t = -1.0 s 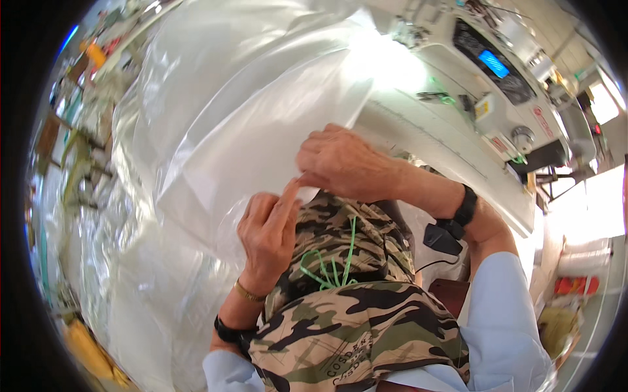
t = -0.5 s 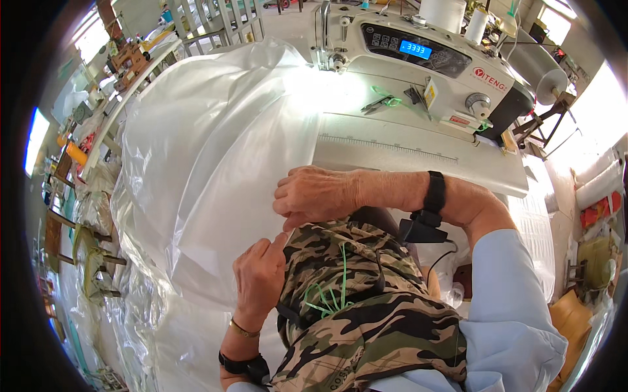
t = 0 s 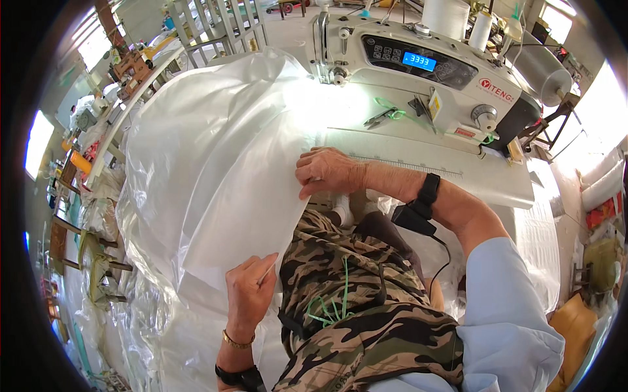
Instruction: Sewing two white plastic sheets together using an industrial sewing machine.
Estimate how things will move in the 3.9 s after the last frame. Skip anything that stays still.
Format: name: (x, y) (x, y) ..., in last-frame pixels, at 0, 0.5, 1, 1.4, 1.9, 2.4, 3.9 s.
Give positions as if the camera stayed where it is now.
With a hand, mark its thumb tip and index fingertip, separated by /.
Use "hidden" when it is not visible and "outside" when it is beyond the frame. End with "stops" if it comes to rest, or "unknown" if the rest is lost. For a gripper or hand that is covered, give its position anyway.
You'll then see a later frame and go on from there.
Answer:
white plastic sheets: (226, 171) (233, 158) (240, 157) (245, 159) (247, 150) (237, 148) (226, 143)
left hand: (270, 270)/(275, 255) (261, 271)/(264, 259) (268, 279)/(273, 264) (313, 282)/(318, 274) (300, 262)/(304, 257) (284, 247)/(294, 237) (253, 232)/(261, 222)
right hand: (304, 199)/(314, 185) (310, 170)/(319, 159) (314, 149)/(319, 135) (318, 145)/(327, 126) (318, 147)/(327, 122) (316, 173)/(321, 141) (279, 208)/(271, 195)

